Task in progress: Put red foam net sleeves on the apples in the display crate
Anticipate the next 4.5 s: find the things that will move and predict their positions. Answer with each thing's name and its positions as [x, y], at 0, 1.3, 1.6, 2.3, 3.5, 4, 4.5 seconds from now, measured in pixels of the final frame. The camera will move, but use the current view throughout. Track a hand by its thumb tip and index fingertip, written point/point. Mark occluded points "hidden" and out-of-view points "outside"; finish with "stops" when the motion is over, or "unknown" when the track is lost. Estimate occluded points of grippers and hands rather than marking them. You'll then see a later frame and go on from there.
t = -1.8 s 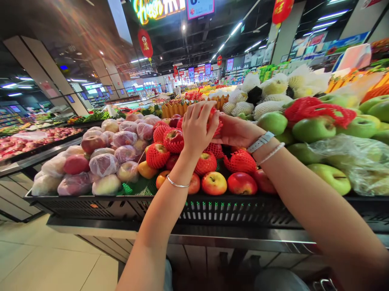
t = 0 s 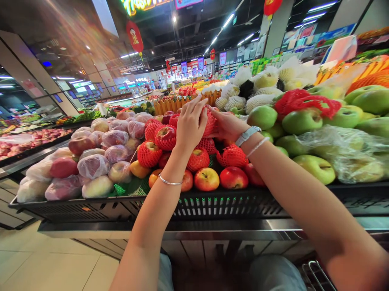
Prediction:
red-yellow apple: [208, 123] [218, 119] [215, 116] [215, 120] [221, 117] [190, 109] [190, 111]
red foam net sleeve: [210, 123] [220, 118] [217, 116] [218, 119] [222, 118] [192, 108] [190, 110]
left hand: [204, 109]/[211, 96] [224, 125]/[223, 101] [219, 129]/[219, 100] [217, 120]/[227, 102] [220, 128]/[233, 103] [204, 106]/[185, 96] [176, 95]/[190, 96]
right hand: [209, 110]/[200, 112] [214, 109]/[205, 110] [215, 108]/[208, 109] [213, 108]/[205, 113] [218, 101]/[208, 103] [216, 92]/[207, 104] [197, 114]/[195, 104]

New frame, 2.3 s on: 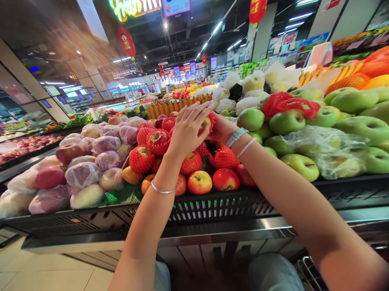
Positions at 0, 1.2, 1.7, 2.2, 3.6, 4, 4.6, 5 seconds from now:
red-yellow apple: [205, 124] [210, 121] [180, 114] [180, 116] [196, 123] [192, 124] [194, 129] [194, 130]
red foam net sleeve: [208, 123] [212, 122] [182, 113] [180, 115] [196, 124] [191, 127] [194, 130] [194, 131]
left hand: [207, 124]/[215, 107] [210, 131]/[221, 107] [193, 111]/[175, 102] [165, 100]/[180, 101] [183, 116]/[198, 112] [186, 119]/[194, 109] [190, 121]/[201, 112] [189, 122]/[199, 114]
right hand: [203, 112]/[196, 117] [207, 106]/[197, 108] [204, 98]/[197, 109] [186, 119]/[184, 109] [189, 118]/[189, 106] [187, 123]/[184, 112] [192, 119]/[178, 103] [191, 119]/[184, 124]

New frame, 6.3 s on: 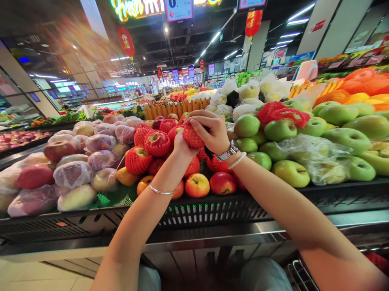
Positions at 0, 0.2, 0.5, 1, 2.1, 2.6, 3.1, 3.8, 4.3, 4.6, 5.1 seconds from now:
red-yellow apple: [193, 134] [193, 135] [194, 135] [202, 130] [204, 149] [208, 151] [204, 150] stops
red foam net sleeve: [193, 135] [193, 136] [194, 136] [202, 130] [204, 151] [208, 152] [204, 153] stops
red foam net sleeve: hidden hidden hidden hidden hidden [267, 111] [283, 88] [205, 108] [206, 110] [215, 121] [207, 120]
right hand: [193, 122]/[183, 128] [191, 122]/[180, 120] [192, 123]/[182, 125] [202, 110]/[194, 116] [188, 145]/[184, 143] [267, 104]/[267, 103] [277, 94]/[286, 83] [206, 124]/[209, 121] [213, 117]/[218, 121] [212, 111]/[226, 107] [205, 127]/[205, 120]

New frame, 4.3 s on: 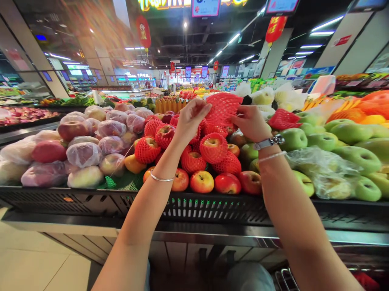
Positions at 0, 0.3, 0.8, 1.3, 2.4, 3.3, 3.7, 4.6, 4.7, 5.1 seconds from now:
red foam net sleeve: [222, 109] [230, 120] [223, 119] [219, 125] [216, 132] [217, 127] [225, 108] [218, 119] [218, 119] [213, 123]
yellowish apple: [134, 163] [134, 163] [134, 163] [134, 163] [127, 168] [126, 143] [193, 99] [199, 119] [205, 120] [210, 124]
left hand: [209, 105]/[206, 111] [223, 118]/[219, 121] [210, 111]/[218, 110] [159, 120]/[164, 113] [115, 179]/[128, 162] [129, 161]/[134, 136] [190, 84]/[197, 88] [201, 105]/[201, 110] [206, 106]/[207, 110] [218, 113]/[212, 111]
right hand: [226, 117]/[231, 122] [228, 110]/[242, 108] [220, 125]/[221, 119] [215, 137]/[214, 130] [213, 142]/[203, 134] [214, 137]/[207, 127] [218, 116]/[220, 108] [214, 124]/[216, 116] [209, 126]/[211, 113] [206, 131]/[206, 113]

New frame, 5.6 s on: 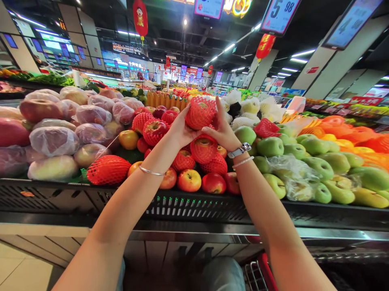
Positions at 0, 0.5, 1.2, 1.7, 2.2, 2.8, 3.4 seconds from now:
red foam net sleeve: [202, 113] [197, 114] [197, 113] [210, 110] [203, 114] [204, 119] [205, 119]
yellowish apple: [199, 114] [195, 114] [195, 114] [208, 111] [203, 114] [203, 120] [205, 120]
left hand: [191, 103]/[201, 106] [187, 109]/[199, 104] [184, 105]/[200, 105] [197, 105]/[215, 105] unknown
right hand: [200, 129]/[213, 94] [201, 124]/[205, 105] [202, 123]/[209, 106] [201, 125]/[207, 104] [195, 132]/[206, 101] [199, 139]/[214, 93] [197, 135]/[216, 90]

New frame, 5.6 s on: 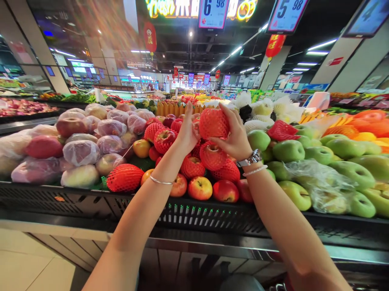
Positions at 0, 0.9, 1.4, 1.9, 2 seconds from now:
red foam net sleeve: [214, 124] [214, 124] [218, 118] [234, 128] [234, 128]
yellowish apple: [213, 125] [214, 125] [218, 117] [236, 127] [235, 128]
right hand: [207, 142]/[217, 103] [205, 140]/[220, 100] [262, 112]/[232, 94] [251, 109]/[229, 112] [246, 110]/[228, 114]

